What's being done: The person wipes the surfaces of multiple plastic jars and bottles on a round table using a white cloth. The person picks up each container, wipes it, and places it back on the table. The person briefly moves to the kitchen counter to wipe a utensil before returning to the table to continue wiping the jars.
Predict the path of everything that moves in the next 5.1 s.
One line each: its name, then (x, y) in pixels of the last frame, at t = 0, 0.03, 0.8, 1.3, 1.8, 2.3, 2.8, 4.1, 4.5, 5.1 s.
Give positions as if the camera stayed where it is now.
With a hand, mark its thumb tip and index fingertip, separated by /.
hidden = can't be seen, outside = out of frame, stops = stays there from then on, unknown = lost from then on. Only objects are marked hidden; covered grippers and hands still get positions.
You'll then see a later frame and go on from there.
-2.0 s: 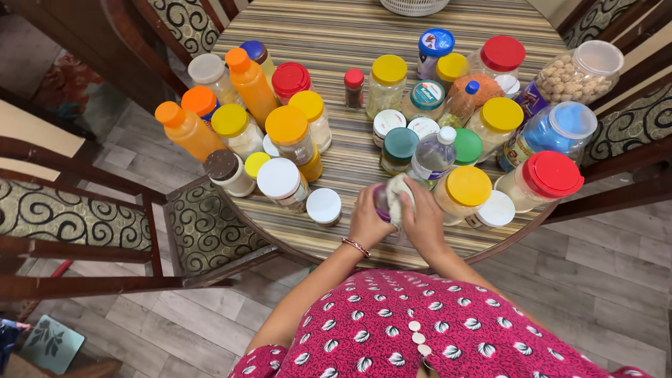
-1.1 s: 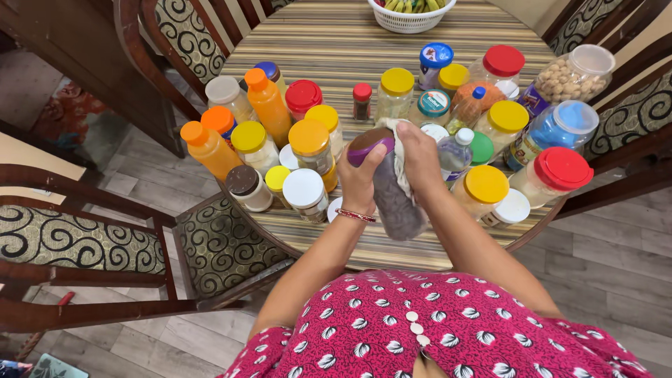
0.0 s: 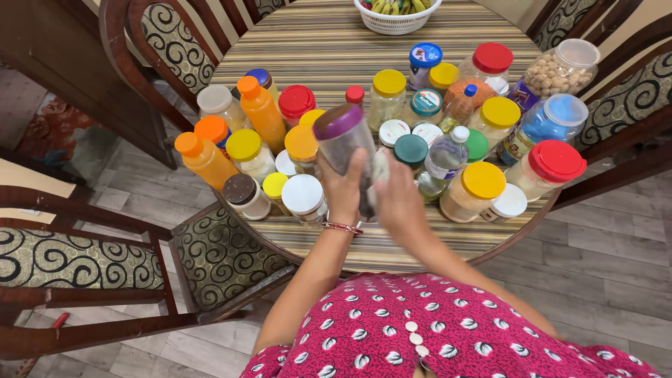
tall translucent container with purple lid: (350, 155) (349, 155) (375, 177) (372, 164) (374, 159) (371, 162) (366, 151) (376, 173) (377, 159) (369, 159)
white cloth: (379, 171) (373, 174) (378, 131) (399, 154) (403, 154) (401, 155) (405, 139) (392, 136) (389, 224) (397, 165)
left hand: (360, 154)/(336, 136) (360, 153)/(339, 135) (353, 152)/(365, 139) (350, 139)/(351, 124) (343, 138)/(364, 127) (352, 149)/(354, 109) (321, 141)/(355, 128) (345, 143)/(382, 143) (374, 156)/(356, 133) (384, 171)/(351, 141)
right hand: (380, 177)/(384, 154) (376, 181)/(382, 155) (385, 123)/(383, 100) (401, 127)/(383, 118) (409, 127)/(390, 111) (412, 128)/(397, 107) (423, 119)/(402, 104) (396, 132)/(391, 108) (420, 168)/(390, 167) (384, 175)/(389, 155)

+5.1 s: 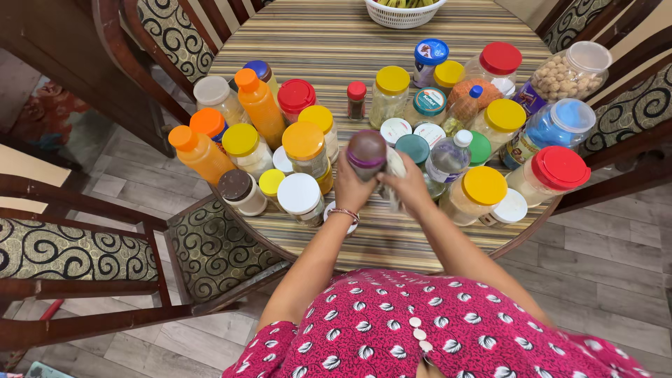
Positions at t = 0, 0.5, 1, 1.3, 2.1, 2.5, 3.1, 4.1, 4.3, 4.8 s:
tall translucent container with purple lid: (365, 161) (354, 145) (346, 160) stops
white cloth: (394, 168) (384, 146) (375, 159) (382, 188) (404, 193) (402, 208) (408, 153) (420, 203) (413, 176) (414, 191)
jar with dark green lid: (413, 153) (413, 153) (395, 181) (384, 198) (398, 197) (399, 195) (384, 169) (397, 163) (394, 154) (391, 157)
left hand: (380, 174)/(348, 143) (360, 158)/(356, 135) (373, 182)/(378, 170) (367, 192)/(373, 183) (403, 205)/(390, 177) (393, 203)/(386, 175) (401, 170)/(378, 149) (400, 154)/(388, 112) (410, 152)/(372, 114) (415, 165)/(381, 124)
right hand: (381, 178)/(386, 157) (377, 151)/(382, 127) (383, 171)/(384, 146) (384, 195)/(379, 174) (406, 209)/(408, 195) (406, 219)/(405, 210) (412, 171)/(411, 153) (430, 143)/(411, 141) (430, 142)/(411, 139) (428, 122)/(414, 123)

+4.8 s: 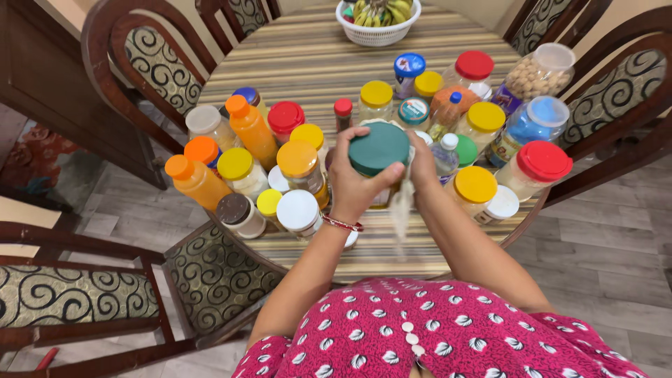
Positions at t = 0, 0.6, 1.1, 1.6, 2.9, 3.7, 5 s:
white cloth: (404, 194) (402, 190) (396, 133) (412, 194) (403, 196) (408, 225) (433, 150)
jar with dark green lid: (379, 163) (382, 162) (365, 155) (372, 164) (371, 159) (382, 200) (359, 198)
clear oil bottle with white cap and purple label: (443, 160) (443, 160) (443, 160) (443, 160) (443, 160) (443, 160) (433, 180)
left hand: (402, 167)/(367, 132) (398, 164)/(369, 131) (394, 157)/(335, 132) (386, 168)/(358, 119) (390, 166)/(351, 124) (391, 211)/(371, 179) (431, 159)/(427, 151)
right hand: (411, 128)/(399, 130) (417, 138)/(400, 132) (406, 152)/(397, 133) (410, 124)/(390, 123) (395, 168)/(373, 164) (411, 206)/(402, 207) (436, 168)/(432, 147)

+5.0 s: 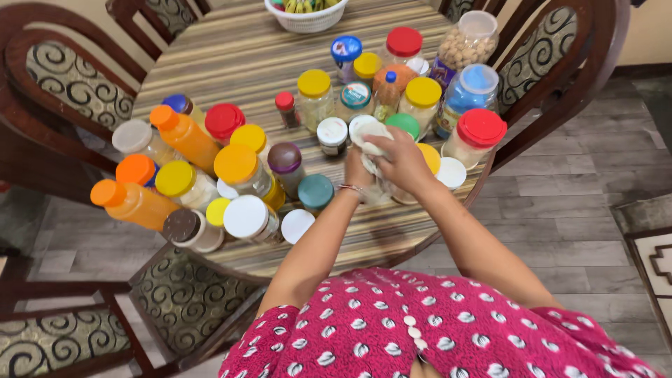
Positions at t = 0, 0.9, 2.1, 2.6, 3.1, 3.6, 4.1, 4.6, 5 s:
white cloth: (373, 142) (378, 182) (359, 178) (366, 216) (356, 179) (357, 189) (360, 192) (364, 206) (366, 208)
clear oil bottle with white cap and purple label: (375, 173) (336, 200) (331, 215) (317, 208) (312, 216) (321, 203) (322, 200) (329, 203) (328, 207)
left hand: (378, 149)/(373, 141) (370, 141)/(360, 121) (352, 164)/(342, 155) (354, 163)/(345, 162) (334, 152)/(332, 148) (316, 147)/(324, 161) (322, 147)/(331, 161) (315, 145)/(326, 154) (320, 151)/(328, 156)
right hand: (378, 160)/(371, 139) (374, 126)/(361, 119) (365, 186)/(367, 171) (373, 180)/(360, 180) (340, 205)/(349, 181) (363, 164)/(356, 168) (368, 168)/(362, 167) stops

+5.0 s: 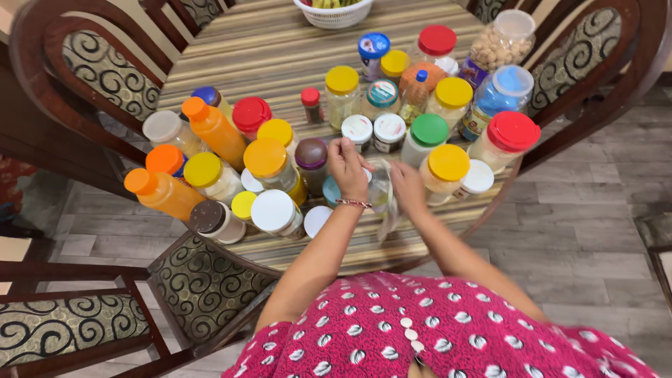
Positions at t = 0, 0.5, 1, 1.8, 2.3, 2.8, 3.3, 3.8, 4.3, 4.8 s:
white cloth: (388, 200) (382, 186) (392, 225) (397, 190) (390, 173) (383, 162) (383, 164) (391, 152) (396, 154) (395, 163)
clear oil bottle with white cap and purple label: (377, 191) (372, 193) (377, 198) (377, 175) stops
left hand: (345, 142)/(352, 148) (351, 135)/(356, 142) (341, 135)/(347, 138) (366, 154)/(364, 144) (371, 157)/(372, 148) (371, 158)/(372, 147) (370, 159)/(364, 149) (373, 158)/(365, 152) (373, 158)/(364, 152) (368, 152)/(360, 154)
right hand: (390, 163)/(384, 162) (384, 185)/(384, 168) (396, 180)/(391, 178) (396, 185)/(396, 169) (386, 179)/(384, 163) (385, 178)/(379, 165) (387, 171)/(383, 154) (394, 178)/(378, 158) (398, 181)/(380, 160) (396, 185)/(381, 161)

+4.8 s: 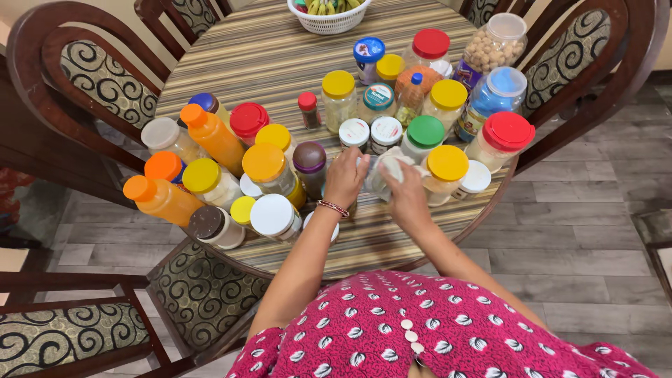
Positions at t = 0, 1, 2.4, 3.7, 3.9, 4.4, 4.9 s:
white cloth: (394, 165) (385, 163) (394, 161) (384, 164) (388, 162) (382, 172) (379, 171)
clear oil bottle with white cap and purple label: (378, 181) (377, 180) (376, 183) (374, 188) (374, 187) (369, 195) (366, 191)
left hand: (367, 154)/(359, 156) (364, 155)/(361, 151) (356, 154)/(358, 143) (360, 154)/(366, 141) (360, 154)/(368, 142) (352, 139)/(353, 136) (331, 140)/(332, 136)
right hand: (395, 187)/(380, 163) (397, 186)/(378, 171) (398, 185)/(379, 166) (390, 188)/(372, 166) (384, 176)/(376, 160) (376, 190)/(373, 171) (377, 180)/(371, 165)

